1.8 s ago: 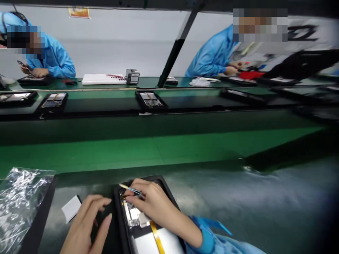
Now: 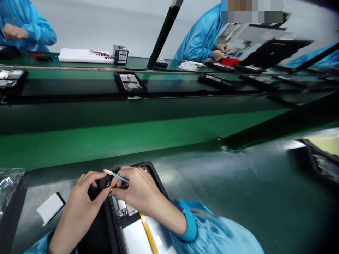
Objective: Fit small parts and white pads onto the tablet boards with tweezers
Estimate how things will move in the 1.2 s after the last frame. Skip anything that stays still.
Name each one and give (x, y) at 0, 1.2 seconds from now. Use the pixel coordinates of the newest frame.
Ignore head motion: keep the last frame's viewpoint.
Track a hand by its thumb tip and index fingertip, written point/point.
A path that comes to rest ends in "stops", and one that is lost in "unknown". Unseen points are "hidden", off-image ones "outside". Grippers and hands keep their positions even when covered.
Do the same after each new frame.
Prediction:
right hand: (118, 189)/(112, 189) (115, 185)/(115, 182)

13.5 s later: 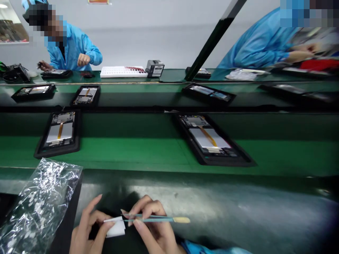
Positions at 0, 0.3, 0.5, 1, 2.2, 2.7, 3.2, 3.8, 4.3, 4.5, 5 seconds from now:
light blue tweezers with cream end: (156, 220) (161, 224) (163, 231) (141, 197) (145, 209) (162, 241) (158, 247) (158, 246) (159, 245) (158, 243) (154, 206)
small white pad sheet: (115, 226) (115, 228) (115, 229) (116, 231) hidden (119, 233) (119, 233) (119, 234) (119, 234) (118, 234) (110, 225)
right hand: (142, 220)/(141, 224) (145, 225)/(145, 225) (145, 231)/(145, 232) (129, 207)/(122, 211) (132, 214)/(129, 226) (132, 242)/(134, 242) (125, 244)/(129, 249) (125, 245)/(129, 250) (125, 244)/(130, 250) (125, 243)/(130, 248) (136, 211)/(145, 211)

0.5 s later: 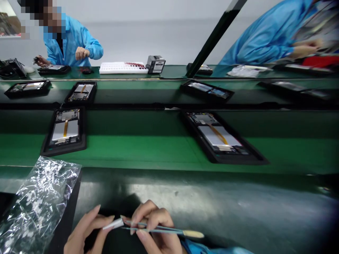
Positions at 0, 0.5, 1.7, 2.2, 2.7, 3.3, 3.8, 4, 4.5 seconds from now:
light blue tweezers with cream end: (163, 231) (140, 195) (145, 208) (162, 241) (158, 247) (159, 245) (159, 244) (159, 243) (154, 206)
small white pad sheet: (114, 228) (115, 230) hidden (118, 233) (118, 233) (119, 234) (118, 234) (118, 234) (109, 224)
right hand: (144, 230)/(145, 232) (129, 206)/(121, 210) (132, 214)/(128, 225) (132, 241)/(133, 242) (124, 244)/(128, 249) (124, 244)/(129, 250) (124, 244)/(130, 250) (125, 242)/(130, 248) (136, 210)/(145, 210)

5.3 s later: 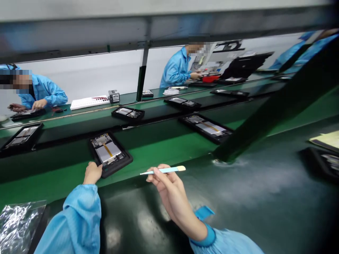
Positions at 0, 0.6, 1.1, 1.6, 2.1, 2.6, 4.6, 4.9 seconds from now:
light blue tweezers with cream end: (164, 171) (173, 167) (151, 184) (149, 185) (158, 186) (125, 195) (129, 194) (129, 194)
open tablet in black tray: (109, 153) (141, 203) (152, 235) stops
small white pad sheet: (67, 241) (61, 237) stops
left hand: (103, 163)/(99, 163) (124, 226)/(118, 198) (138, 242)/(131, 218) (139, 236)/(132, 214) unknown
right hand: (154, 169)/(156, 169) (162, 167)/(164, 169) (138, 183)/(144, 186) (136, 186)/(142, 188) (149, 185)/(146, 186) (124, 201)/(123, 202) (124, 201)/(125, 205) (126, 203)/(125, 204)

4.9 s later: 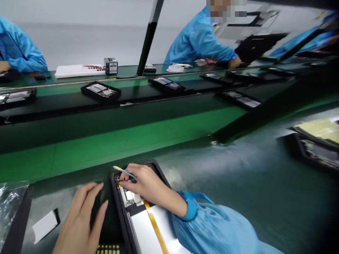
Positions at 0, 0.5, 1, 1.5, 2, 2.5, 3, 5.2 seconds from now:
light blue tweezers with cream end: (126, 173) (124, 170) (124, 169) (123, 166) (123, 162) (123, 161) (119, 168) outside
left hand: (107, 209)/(106, 189) (116, 179)/(118, 171) (116, 179)/(119, 171) (117, 179)/(118, 172) (118, 179)/(119, 173) (119, 178)/(118, 172) (117, 178)/(118, 175) unknown
right hand: (122, 182)/(121, 183) (122, 182)/(120, 182) (123, 181)/(120, 182) (122, 183)/(121, 179) (123, 181)/(122, 175) (122, 180)/(123, 176) (123, 180)/(124, 178) outside

